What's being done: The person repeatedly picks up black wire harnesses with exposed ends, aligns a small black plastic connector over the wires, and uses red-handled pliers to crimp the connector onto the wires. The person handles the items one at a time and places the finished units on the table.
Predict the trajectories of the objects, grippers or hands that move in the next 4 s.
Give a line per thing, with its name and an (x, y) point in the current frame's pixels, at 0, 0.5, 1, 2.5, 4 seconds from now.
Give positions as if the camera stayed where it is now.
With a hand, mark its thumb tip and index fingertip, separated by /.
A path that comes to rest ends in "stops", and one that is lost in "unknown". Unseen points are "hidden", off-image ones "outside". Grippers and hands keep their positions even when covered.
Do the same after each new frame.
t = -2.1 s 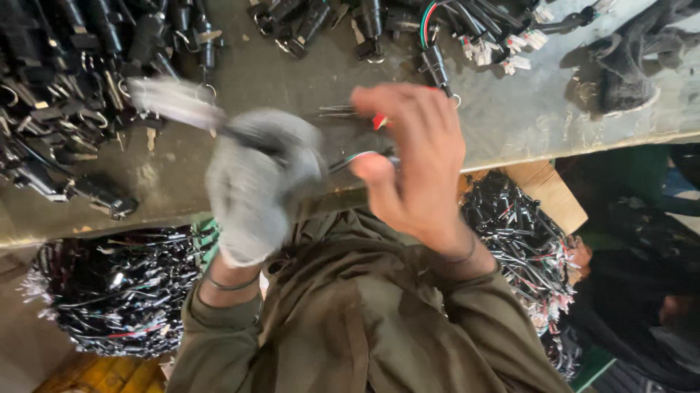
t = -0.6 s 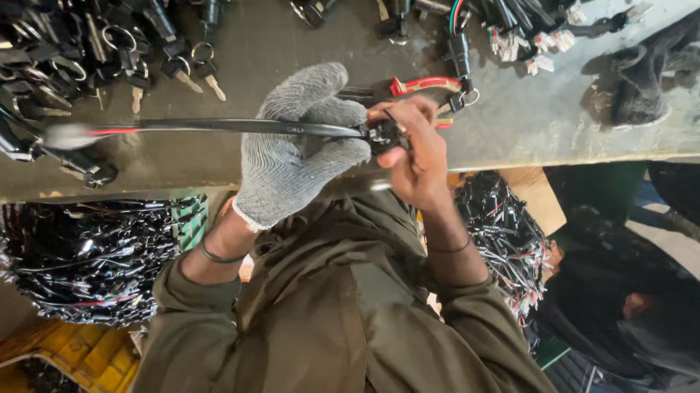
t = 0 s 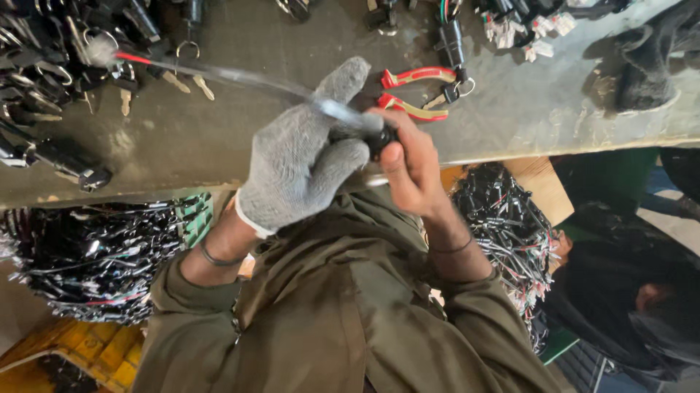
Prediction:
red-handled pliers: (396, 92) (396, 92) (396, 92) (388, 131) (369, 130)
black wire harness with key switch: (306, 100) (285, 109) (312, 122) (393, 121) (368, 103)
left hand: (370, 145)/(369, 111) (364, 164)/(378, 128) (367, 163)/(367, 148) (369, 180)/(352, 85) (331, 158)/(320, 90)
right hand: (385, 149)/(369, 121) (363, 143)/(345, 135) (370, 158)/(351, 128) (350, 126)/(387, 118) (342, 129)/(364, 102)

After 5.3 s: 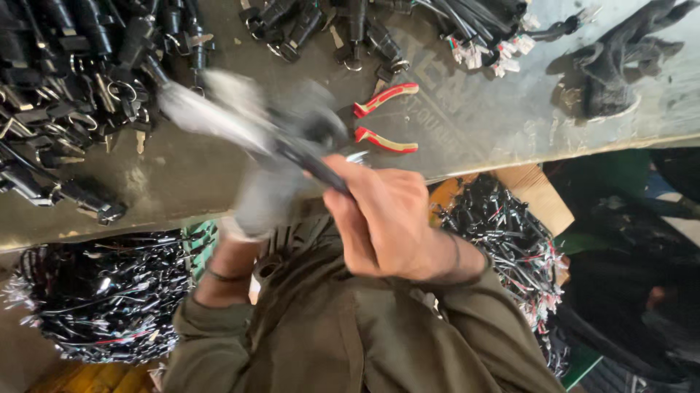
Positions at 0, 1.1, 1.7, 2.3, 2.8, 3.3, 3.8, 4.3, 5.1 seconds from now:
red-handled pliers: (372, 120) (372, 120) (372, 120) (372, 120) (372, 120) (363, 125) (371, 144) (363, 149) (363, 156)
black wire harness with key switch: (301, 156) (330, 109) (273, 159) (333, 123) (322, 142) (307, 92) (383, 132) (367, 130) (371, 120)
left hand: (291, 156)/(308, 140) (325, 154)/(350, 134) (357, 181)/(321, 119) (371, 187)/(380, 144) (359, 186)/(362, 179) (308, 145)/(310, 116) (336, 169)/(356, 136) (325, 170)/(326, 110) (328, 175)/(327, 130)
right hand: (320, 204)/(315, 187) (395, 123)/(398, 108) (368, 159)/(357, 130) (369, 164)/(360, 162) (365, 200)/(337, 160) (348, 150)/(372, 98) (360, 143)/(361, 116) (336, 134)/(370, 130) (358, 164)/(374, 143)

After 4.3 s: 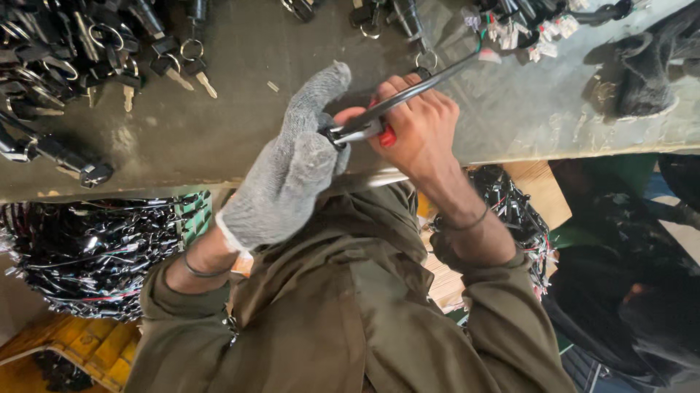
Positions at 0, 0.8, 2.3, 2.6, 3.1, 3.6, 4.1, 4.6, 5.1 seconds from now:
red-handled pliers: (378, 130) (379, 138) (391, 91) stops
black wire harness with key switch: hidden hidden hidden (425, 91) (253, 241) (288, 90) (448, 178) (329, 62) (262, 119)
left hand: (334, 150)/(340, 81) (333, 153)/(338, 104) (352, 96)/outside (404, 167)/(408, 124) (348, 143)/(354, 118) (343, 137)/(358, 114) (412, 184)/(413, 155) (315, 77)/(322, 39) (302, 140)/(298, 119)
right hand: (345, 108)/(382, 107) (365, 143)/(385, 122) unknown

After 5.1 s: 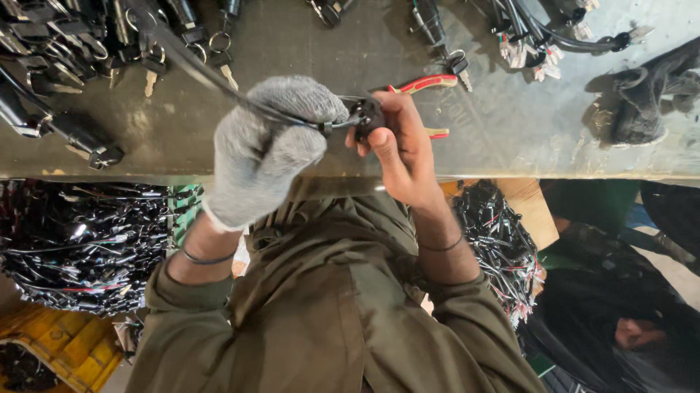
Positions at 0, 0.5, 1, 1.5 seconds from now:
black wire harness with key switch: (279, 117) (273, 129) (317, 93) (342, 101)
left hand: (318, 140)/(316, 119) (353, 145)/(328, 111) (365, 146)/(365, 114) (377, 165)/(395, 124)
right hand: (376, 136)/(365, 110) (377, 138)/(373, 109) (380, 142)/(371, 114) (375, 150)/(356, 130)

